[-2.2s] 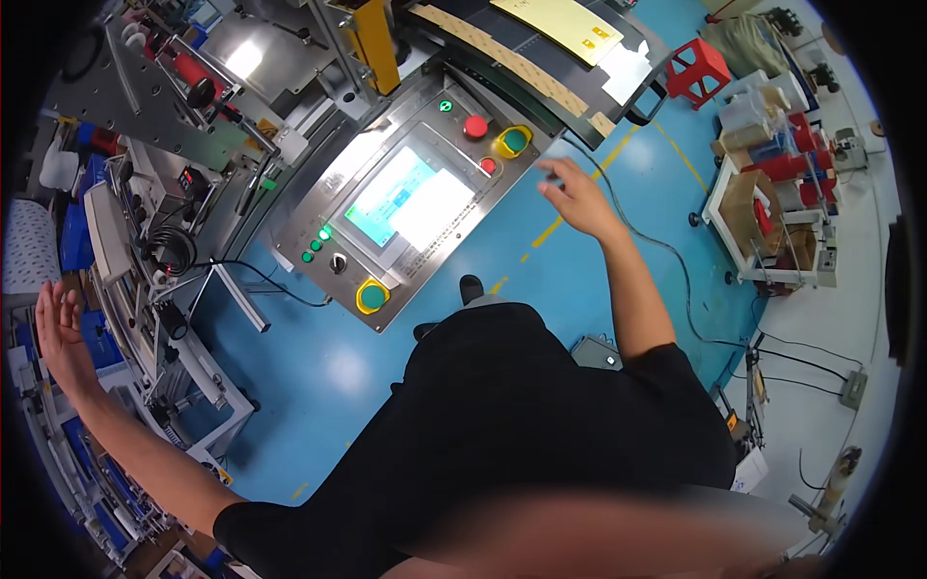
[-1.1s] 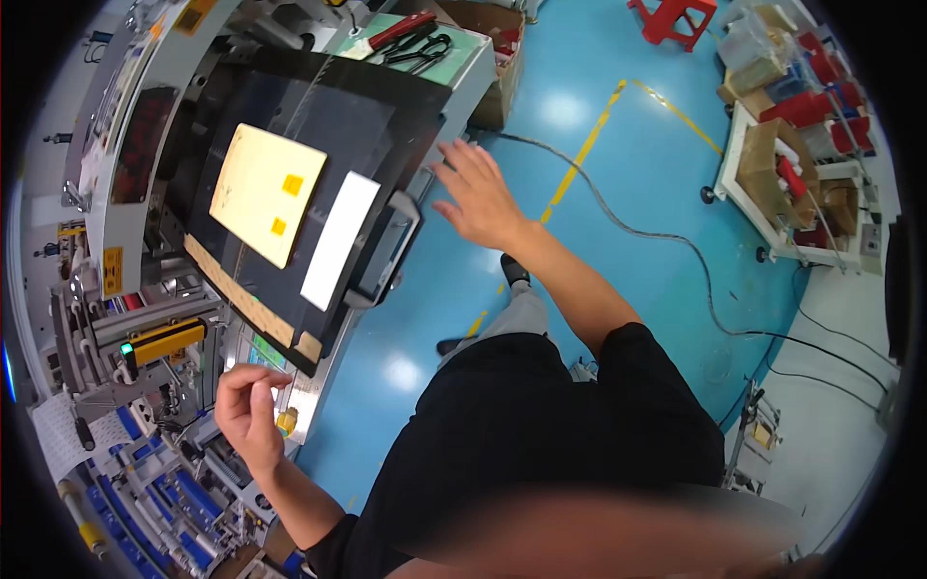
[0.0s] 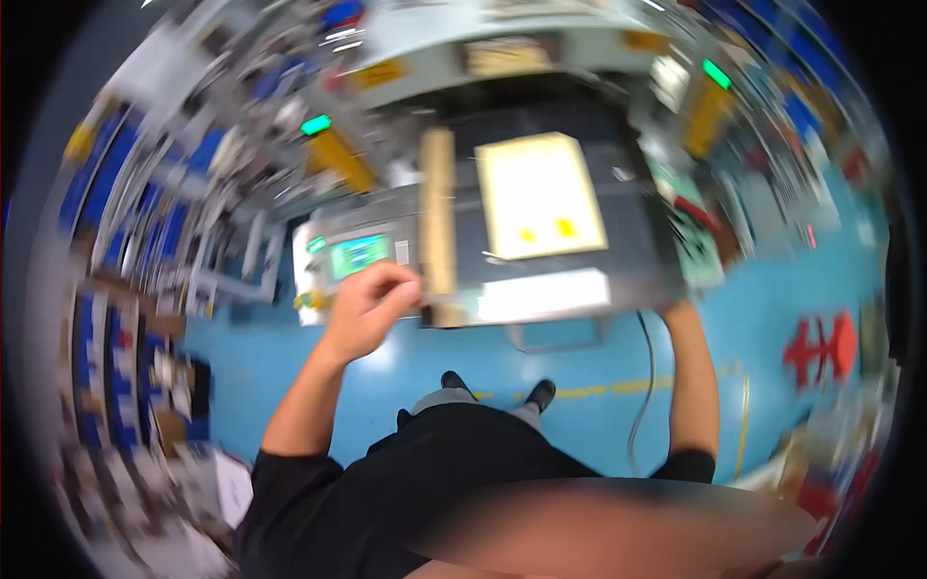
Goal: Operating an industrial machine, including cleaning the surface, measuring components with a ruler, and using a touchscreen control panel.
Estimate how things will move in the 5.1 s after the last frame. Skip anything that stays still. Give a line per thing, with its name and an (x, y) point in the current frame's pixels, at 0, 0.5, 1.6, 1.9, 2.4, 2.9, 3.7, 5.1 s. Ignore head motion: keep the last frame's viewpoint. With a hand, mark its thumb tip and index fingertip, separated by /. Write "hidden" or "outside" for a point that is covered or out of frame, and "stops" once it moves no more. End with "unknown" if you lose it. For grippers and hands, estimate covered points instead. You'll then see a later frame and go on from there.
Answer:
black utility knife: hidden hidden (172, 190) (141, 164) (135, 117) (126, 137) stops
tan adhesive tape strip: hidden hidden hidden (130, 95) (144, 115) (161, 110) (162, 115) (147, 116)
left hand: (410, 288)/(413, 288) (206, 277)/(210, 276) (129, 87)/(132, 85) (128, 93)/(131, 91) (151, 116)/(165, 108) (143, 97)/(148, 92) (148, 103)/(154, 102) (129, 111)/(138, 82)
right hand: (637, 284)/(635, 263) (466, 404)/(468, 402) (172, 203)/(176, 194) (142, 171)/(147, 159) (145, 124)/(151, 117) (134, 146)/(140, 140) (124, 140)/(123, 139) (144, 142)/(146, 137)

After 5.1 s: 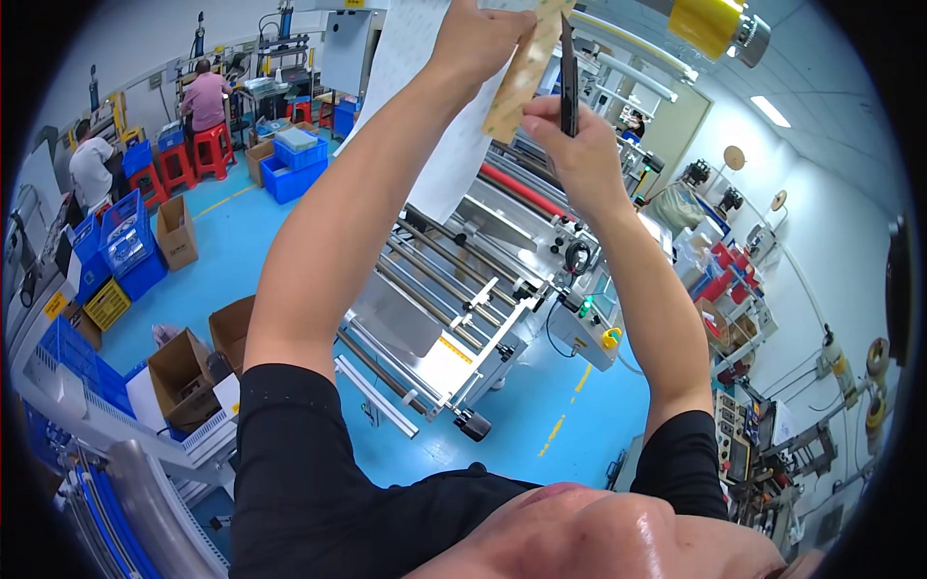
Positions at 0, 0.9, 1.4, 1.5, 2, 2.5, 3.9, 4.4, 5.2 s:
black utility knife: (568, 80) (574, 30) (627, 166) (632, 188) (646, 270) (729, 313) (679, 197) (671, 193) (674, 190)
tan adhesive tape strip: (523, 72) (507, 87) (509, 93) (533, 124) (632, 290) (706, 323) (680, 217) stops
tan adhesive tape strip: hidden hidden hidden hidden (620, 235) (697, 281) (669, 209) (667, 220) (663, 219)
left hand: (529, 14)/outside (528, 10)/outside (520, 5)/outside (507, 2)/outside (609, 287)/(621, 231) (692, 316)/(706, 288) (668, 231)/(672, 213) (667, 237)/(671, 220) (666, 238)/(669, 220)
right hand: (525, 120)/(524, 113) (611, 38)/(617, 49) (605, 41)/(607, 48) (606, 55)/(611, 59) (637, 291)/(634, 281) (715, 323)/(717, 320) (681, 210)/(678, 208) stops

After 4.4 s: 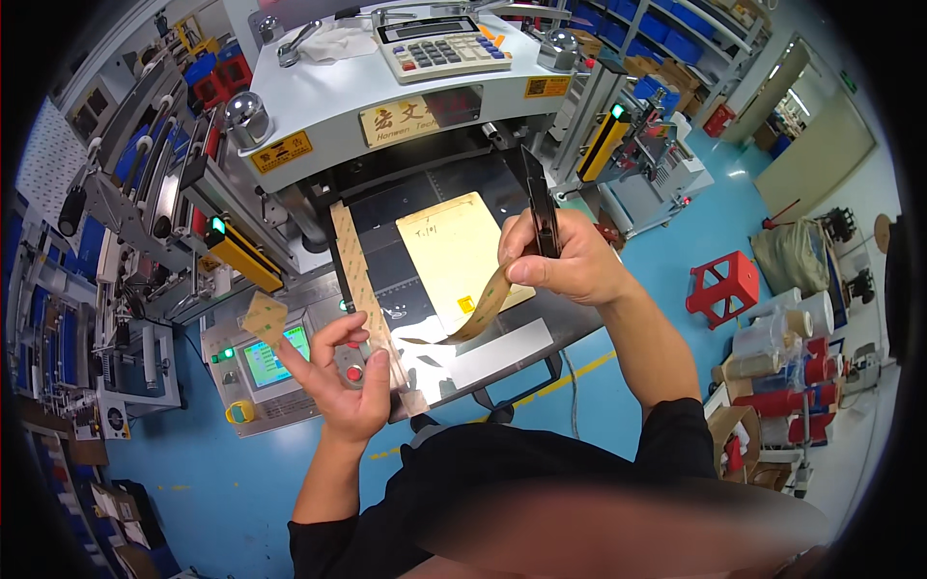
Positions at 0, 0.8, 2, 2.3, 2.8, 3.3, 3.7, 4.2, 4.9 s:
black utility knife: (539, 206) (517, 194) (426, 159) (432, 179) (459, 186) (448, 194) (464, 185) (524, 182) (521, 222)
pale yellow die board: (458, 258) (458, 258) (458, 258) (458, 258) (461, 264) (458, 270) (471, 269) (473, 264) (465, 281)
tan adhesive tape strip: (484, 307) (449, 309) (394, 256) (366, 317) (380, 277) (378, 301) (371, 305) (370, 288) (402, 270)
tan adhesive tape strip: (265, 317) (277, 305) (297, 287) (282, 324) (299, 307) (297, 308) (290, 311) (293, 292) (323, 271)
left hand: (381, 355)/(276, 324) (387, 354)/(285, 321) (381, 330)/(295, 302) (364, 346)/(286, 340) (375, 336)/(303, 323) (370, 338)/(298, 322) (361, 343)/(292, 327) (361, 328)/(291, 307) (382, 322)/(319, 283)
right hand: (511, 277)/(513, 265) (478, 271)/(486, 259) (417, 202)/(405, 177) (441, 210)/(425, 169) (468, 219)/(469, 179) (465, 232)/(472, 197) (476, 215)/(484, 210) (521, 212)/(533, 217) (522, 255)/(535, 248)

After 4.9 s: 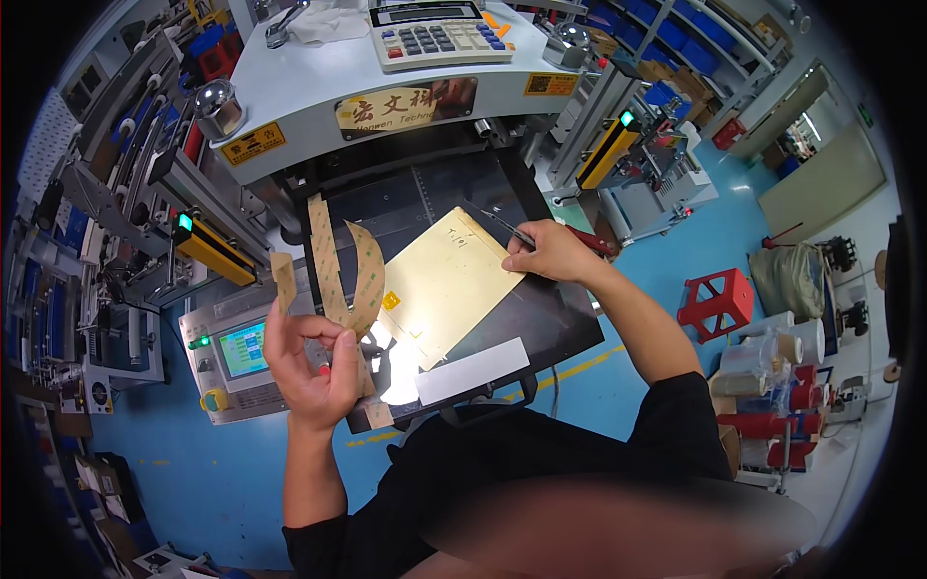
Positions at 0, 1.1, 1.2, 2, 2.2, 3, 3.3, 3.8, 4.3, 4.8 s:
black utility knife: (510, 229) (424, 159) (423, 161) (450, 164) (441, 167) (438, 172) (438, 172) (437, 175) (438, 191) (431, 193)
tan adhesive tape strip: (368, 282) (400, 269) (400, 270) (404, 232) (402, 234) (402, 241) stops
tan adhesive tape strip: (284, 279) (305, 242) (306, 244) (341, 208) (300, 236) (300, 238) (301, 236) (301, 239) (309, 241) (316, 234)
left hand: (346, 335)/(278, 295) (364, 313)/(315, 260) (363, 312)/(314, 259) (366, 253)/(342, 209) (365, 254)/(341, 212) (363, 259)/(348, 215) (365, 260)/(348, 215) (367, 263)/(351, 217) (374, 276)/(354, 221) (376, 276)/(358, 211)
right hand: (507, 265)/(522, 258) (421, 200)/(404, 190) (421, 200)/(403, 192) (440, 194)/(443, 193) (437, 200)/(441, 199) (439, 208)/(443, 203) (439, 208)/(445, 203) (439, 211)/(445, 206) (440, 221)/(445, 211) (435, 223)/(444, 203)

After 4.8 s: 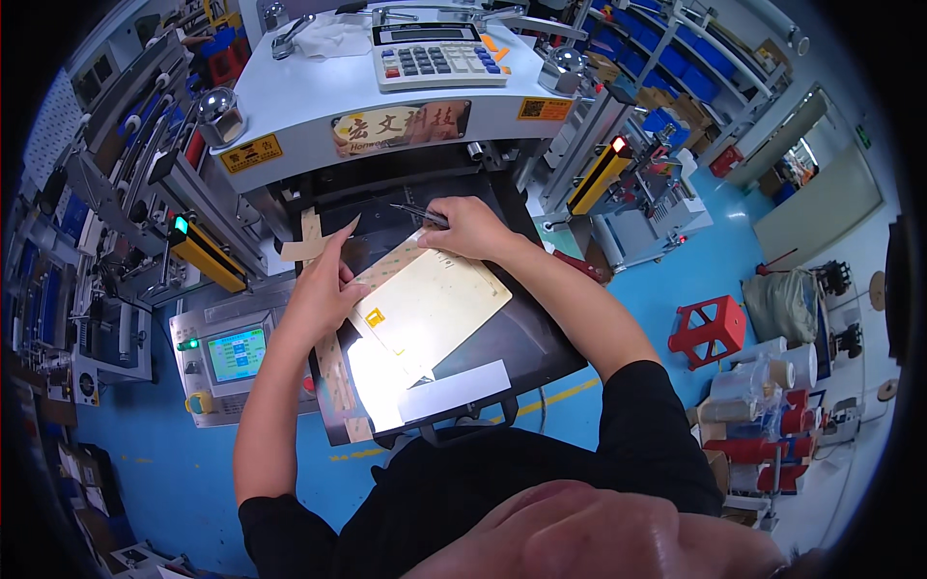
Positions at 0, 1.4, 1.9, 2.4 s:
black utility knife: (423, 214) (436, 203) (483, 268) (549, 265)
tan adhesive tape strip: (307, 248) (371, 225) (427, 311) (472, 355)
left hand: (363, 293)/(350, 228) (378, 267)/(364, 229) (429, 323)/(429, 295) (422, 407)/(412, 382)
right hand: (425, 244)/(435, 225) (432, 234)/(444, 209) (453, 295)/(456, 282) (526, 313)/(530, 310)

